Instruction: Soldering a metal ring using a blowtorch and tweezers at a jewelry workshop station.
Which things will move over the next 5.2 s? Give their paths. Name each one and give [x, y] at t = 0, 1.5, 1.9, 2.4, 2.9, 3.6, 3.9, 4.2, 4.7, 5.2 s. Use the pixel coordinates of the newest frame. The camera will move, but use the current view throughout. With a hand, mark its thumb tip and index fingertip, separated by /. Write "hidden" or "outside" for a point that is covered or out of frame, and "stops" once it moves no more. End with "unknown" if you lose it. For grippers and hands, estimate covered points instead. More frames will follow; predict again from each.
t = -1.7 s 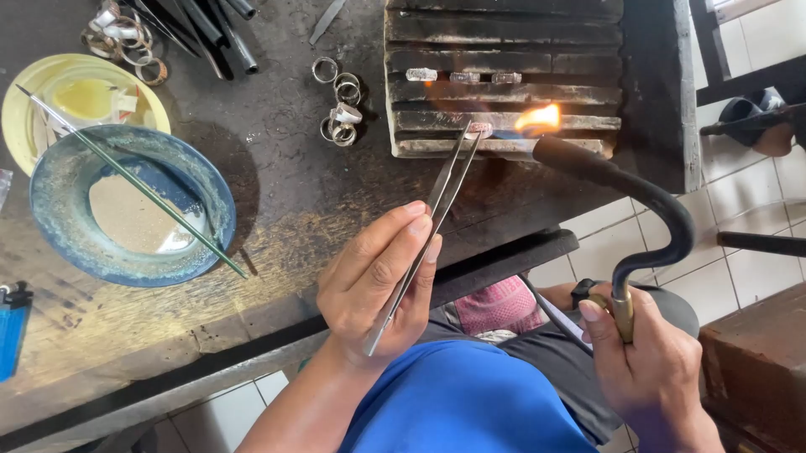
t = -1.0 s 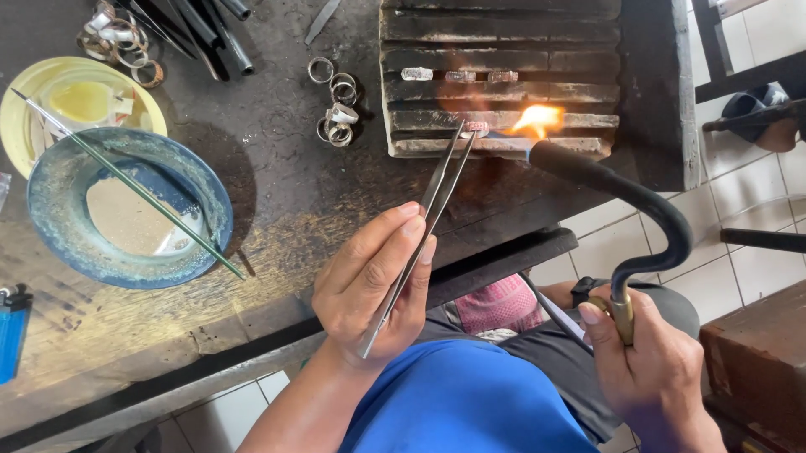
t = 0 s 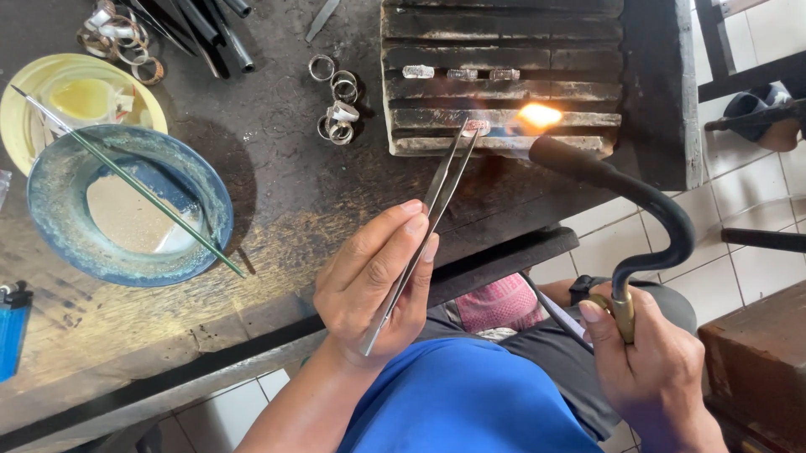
gooseneck blowtorch: [666, 210] [668, 213] [691, 214] [669, 213] [668, 216] [665, 214] [669, 212] stops

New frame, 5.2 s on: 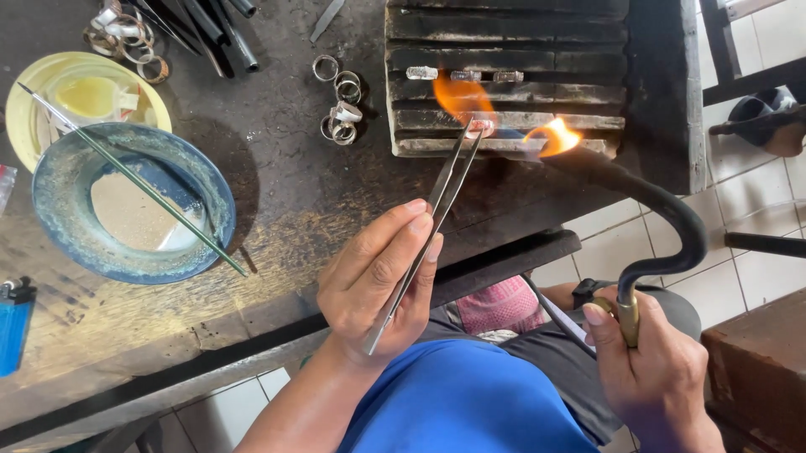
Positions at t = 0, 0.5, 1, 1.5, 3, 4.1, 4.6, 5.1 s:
gooseneck blowtorch: [679, 214] [679, 213] [682, 215] [731, 184] [718, 171] [698, 180] [667, 186] [666, 189]
right hand: [601, 313]/[609, 292] [600, 310]/[610, 291] [602, 310]/[610, 291] [621, 297]/[624, 287] [613, 289]/[614, 282] [601, 293]/[606, 285] [594, 297]/[597, 284] [593, 298]/[595, 286]

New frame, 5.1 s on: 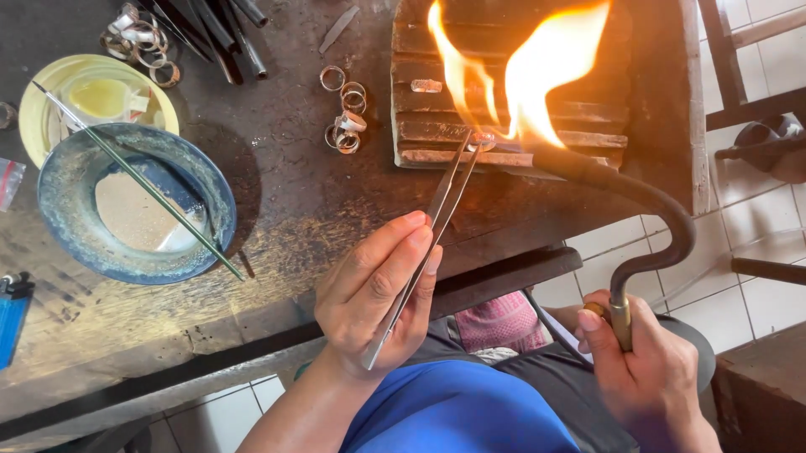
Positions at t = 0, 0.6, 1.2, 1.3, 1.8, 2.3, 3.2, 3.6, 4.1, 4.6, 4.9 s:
gooseneck blowtorch: [669, 209] [674, 209] [669, 214] [668, 214] [668, 215] [668, 221] [670, 231] [671, 231] stops

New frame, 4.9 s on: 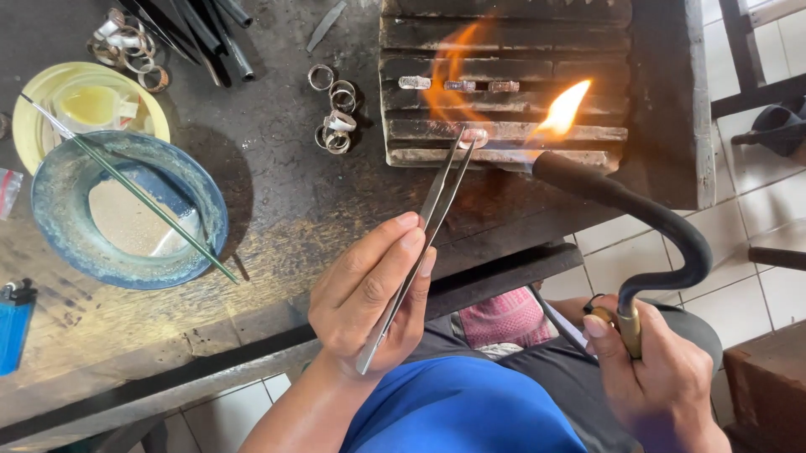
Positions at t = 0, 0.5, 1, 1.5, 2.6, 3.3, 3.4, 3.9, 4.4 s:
gooseneck blowtorch: [683, 229] [683, 230] [684, 231] [688, 232] [674, 214] outside outside [712, 212] [702, 208]
left hand: [428, 253]/[420, 239] [428, 253]/[420, 239] [428, 252]/[420, 237] [428, 251]/[420, 237] [416, 257]/[403, 240] [418, 254]/[405, 236] [420, 251]/[407, 236] [426, 256]/[420, 241] [426, 255]/[416, 240]
right hand: [600, 325]/[607, 299] [599, 325]/[604, 303] [600, 324]/[606, 299] [600, 325]/[609, 299] [598, 319]/[605, 297] [632, 311]/[637, 298] [630, 312]/[634, 299] [608, 319]/[609, 310] [605, 317]/[605, 311]

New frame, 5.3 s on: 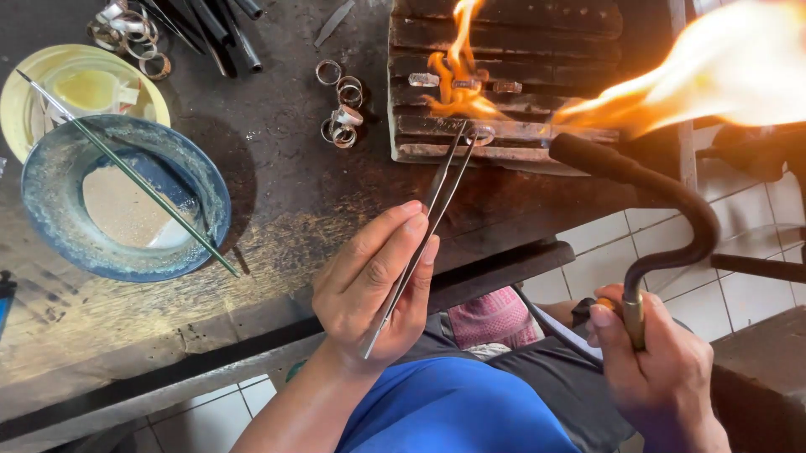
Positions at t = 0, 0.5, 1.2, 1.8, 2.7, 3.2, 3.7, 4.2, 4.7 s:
gooseneck blowtorch: [691, 205] [668, 215] [663, 215] [654, 223] [653, 221] [655, 222] stops

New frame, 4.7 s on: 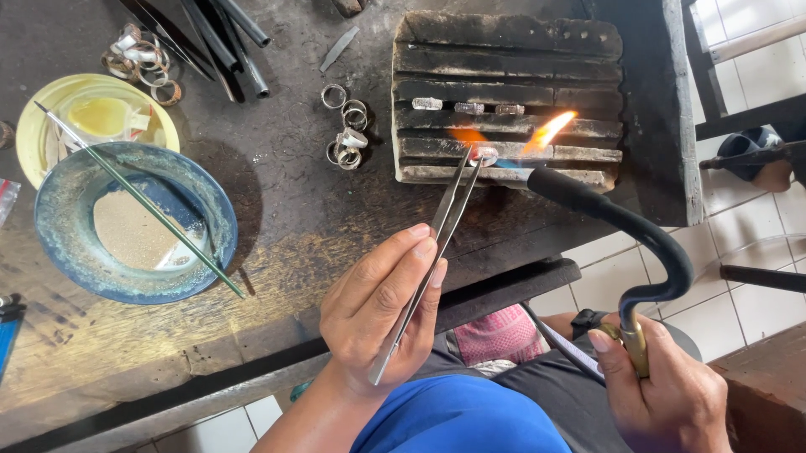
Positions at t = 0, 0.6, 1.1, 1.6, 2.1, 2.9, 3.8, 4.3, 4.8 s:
gooseneck blowtorch: [665, 245] [665, 245] [682, 243] [685, 228] [717, 214] [682, 220] [679, 225] [673, 226] [660, 231]
right hand: [606, 340]/[617, 320] [605, 339]/[616, 322] [609, 336]/[616, 320] [601, 327]/[602, 315] [607, 307]/[607, 304] [595, 310]/[597, 308] [592, 315]/[594, 308] [589, 316]/[592, 310] [592, 324]/[596, 309]

